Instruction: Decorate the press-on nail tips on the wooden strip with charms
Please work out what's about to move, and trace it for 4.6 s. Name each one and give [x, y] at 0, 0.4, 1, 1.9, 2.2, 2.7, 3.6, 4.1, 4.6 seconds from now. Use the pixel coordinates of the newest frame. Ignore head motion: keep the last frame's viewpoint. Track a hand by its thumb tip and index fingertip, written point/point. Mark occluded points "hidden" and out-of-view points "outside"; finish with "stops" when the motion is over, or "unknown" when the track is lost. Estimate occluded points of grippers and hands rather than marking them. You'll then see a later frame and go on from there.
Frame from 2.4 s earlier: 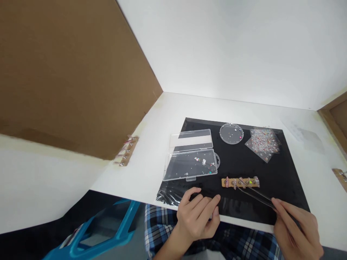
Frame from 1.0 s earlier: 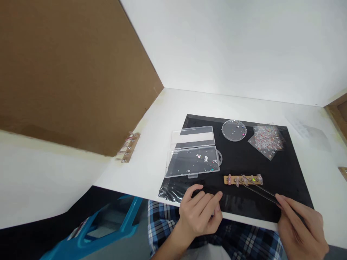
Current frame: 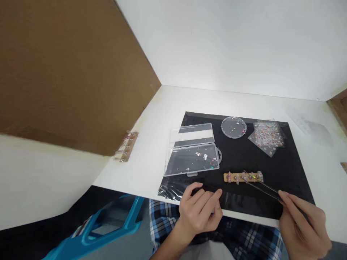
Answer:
black curved tweezers: [278, 196] [276, 195] [277, 195] [275, 194] [277, 195] [294, 184] [282, 178] stops
left hand: [212, 198]/[222, 192] [212, 198]/[222, 192] [212, 198]/[222, 192] [212, 198]/[221, 192] [212, 197]/[222, 192] [213, 195]/[223, 191] [222, 201]/[212, 180] [217, 199]/[206, 173] [208, 186]/[204, 165]
right hand: [284, 198]/[284, 196] [282, 197]/[281, 195] [282, 199]/[281, 196] [282, 199]/[280, 195] [283, 199]/[282, 196] [291, 191]/[304, 180] [278, 197]/[296, 182] [285, 197]/[306, 179] [271, 187]/[297, 175]

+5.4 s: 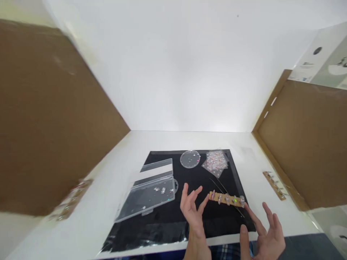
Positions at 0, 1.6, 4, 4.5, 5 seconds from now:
wooden strip with five decorated nail tips: [227, 199] hidden [263, 187] stops
wooden strip with pink nail tips: [74, 200] [74, 200] [185, 213] [194, 205] [193, 206]
left hand: [190, 198]/[190, 182] [63, 241]/[53, 235] [166, 224]/[157, 226] [173, 217]/[175, 196] unknown

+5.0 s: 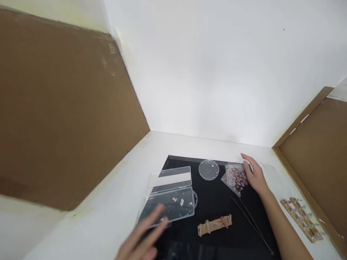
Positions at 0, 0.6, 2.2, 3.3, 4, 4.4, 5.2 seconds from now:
clear nail sticker sheet: [235, 180] [234, 179] [232, 175] [216, 184] [213, 186] stops
right hand: [238, 163]/[241, 155] [236, 168]/[239, 160] [232, 171]/[234, 162] [220, 179]/[221, 170] [221, 178]/[221, 173] [220, 180]/[221, 173] [227, 180]/[223, 175]

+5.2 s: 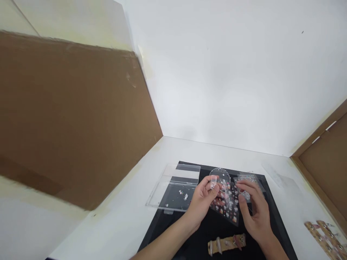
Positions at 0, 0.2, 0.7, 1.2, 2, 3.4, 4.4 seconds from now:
left hand: [221, 184]/[218, 180] [221, 183]/[218, 179] [225, 193]/[221, 178] [227, 193]/[221, 183] [223, 193]/[225, 199] [222, 196]/[223, 202] [226, 196]/[225, 194]
right hand: [240, 193]/[235, 187] [241, 194]/[235, 187] [233, 192]/[233, 187] [233, 193]/[228, 188] [231, 195]/[227, 194] [233, 196]/[228, 199] [234, 198]/[231, 196]

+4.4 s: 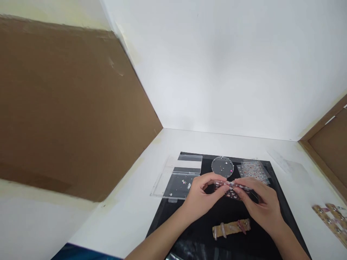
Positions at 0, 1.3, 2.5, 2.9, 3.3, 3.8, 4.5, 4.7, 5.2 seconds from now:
clear nail sticker sheet: [229, 190] [229, 196] [223, 187] [223, 188] [223, 189] [223, 187] [220, 187] stops
left hand: [228, 184]/[228, 183] [230, 192]/[232, 185] [221, 179]/[226, 166] [229, 184]/[232, 179] [228, 182]/[228, 175] [231, 184]/[226, 177] [228, 179]/[220, 173] [227, 180]/[220, 174] [229, 181]/[222, 175]
right hand: [237, 186]/[234, 185] [236, 188]/[231, 192] [237, 178]/[235, 168] [234, 182]/[233, 181] [231, 184]/[229, 180] [229, 186]/[229, 177] [234, 186]/[224, 182] [233, 187]/[225, 181] [233, 187]/[226, 185]

